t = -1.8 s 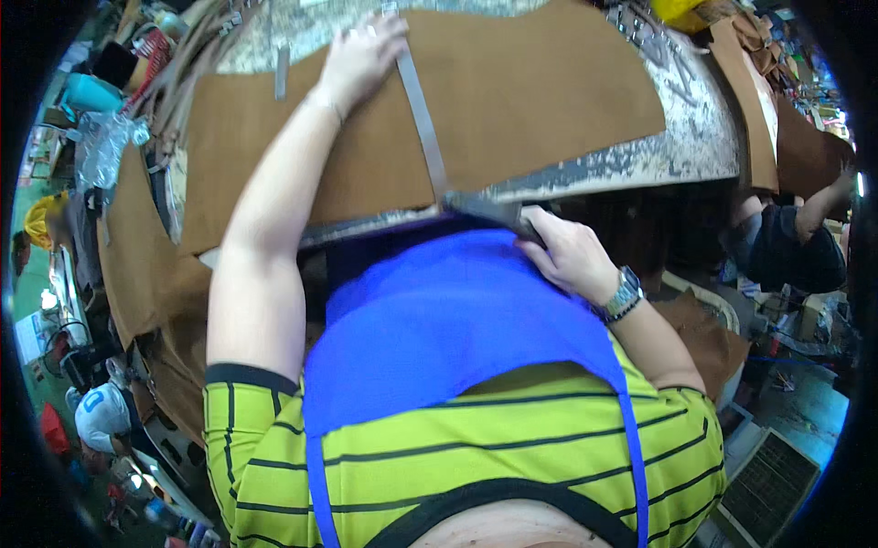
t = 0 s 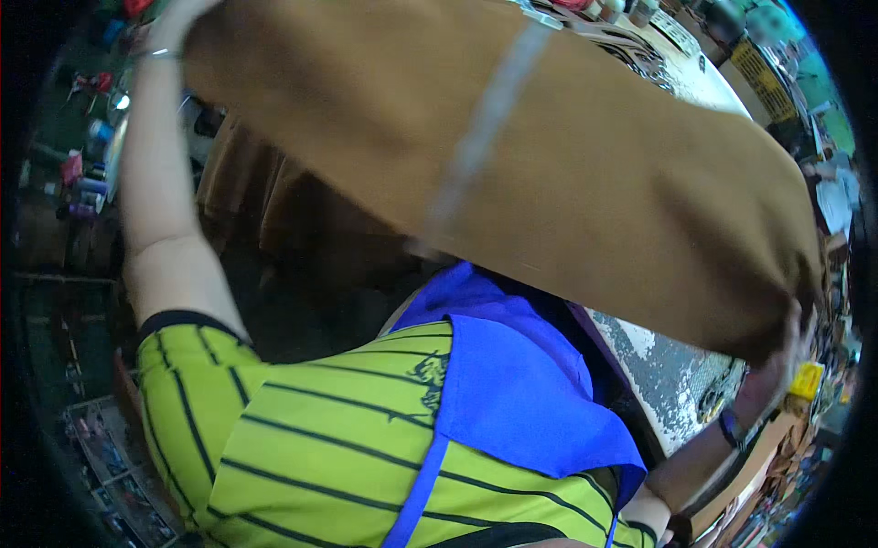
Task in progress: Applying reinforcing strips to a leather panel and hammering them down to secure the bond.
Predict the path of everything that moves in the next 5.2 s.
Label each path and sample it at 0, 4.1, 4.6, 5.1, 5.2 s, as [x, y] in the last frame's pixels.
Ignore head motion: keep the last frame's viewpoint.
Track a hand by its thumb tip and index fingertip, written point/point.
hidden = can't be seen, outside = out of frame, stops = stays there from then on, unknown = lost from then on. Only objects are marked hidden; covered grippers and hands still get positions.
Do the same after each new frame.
brown leather panel with long reinforcing strip: [487, 144] [768, 153] stops

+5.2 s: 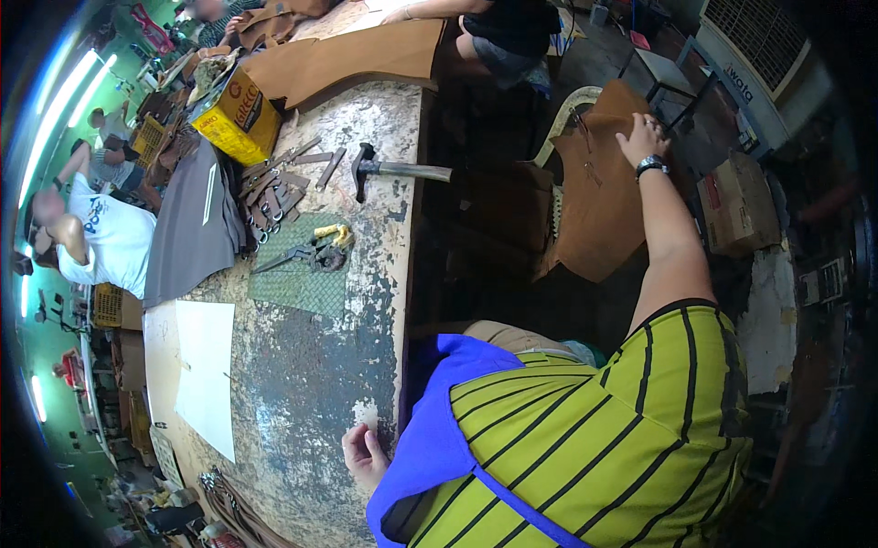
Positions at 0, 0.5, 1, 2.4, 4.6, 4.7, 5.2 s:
brown leather panel with center seam and short tab: [604, 189] [605, 194] [605, 187] [168, 292] [363, 451] [363, 451] [326, 418]
left hand: [367, 431]/[362, 426] [369, 431]/[365, 425] [372, 430]/[368, 424] [354, 426]/[346, 404] outside outside outside
right hand: [621, 136]/[634, 113] [632, 141]/[654, 126] [671, 154]/[691, 180] [111, 162]/[58, 247] [286, 302]/[284, 277] [279, 296]/[277, 274] [306, 223]/[307, 216]

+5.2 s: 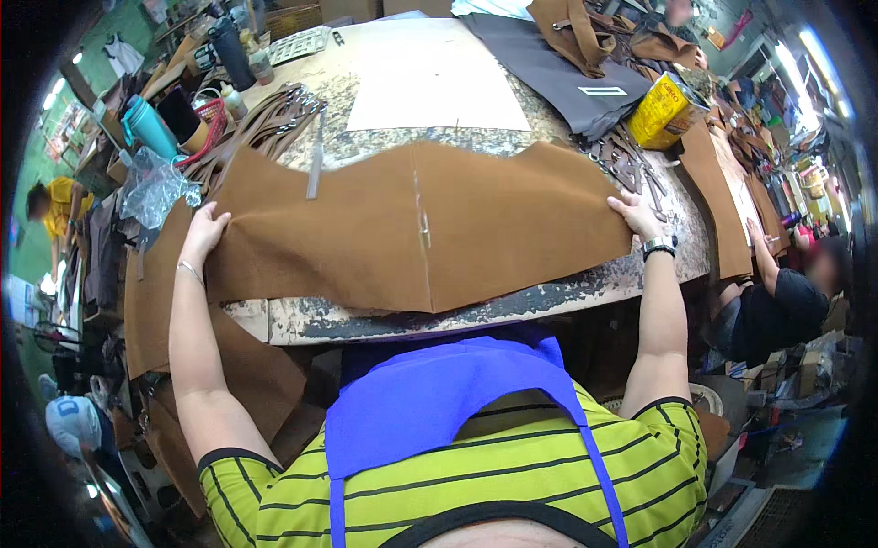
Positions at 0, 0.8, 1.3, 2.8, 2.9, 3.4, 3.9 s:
left hand: [232, 209]/[223, 200] [354, 288]/[338, 261] [354, 284]/[340, 259] [247, 250]/[224, 248] [247, 252]/[230, 255] [243, 255]/[229, 260] [262, 217]/[234, 209]
right hand: [613, 199]/[613, 196] [458, 132]/[464, 133] [607, 169]/[606, 158] [617, 219]/[622, 219] [615, 215]/[620, 216] [616, 210]/[627, 209] [553, 205]/[569, 186]

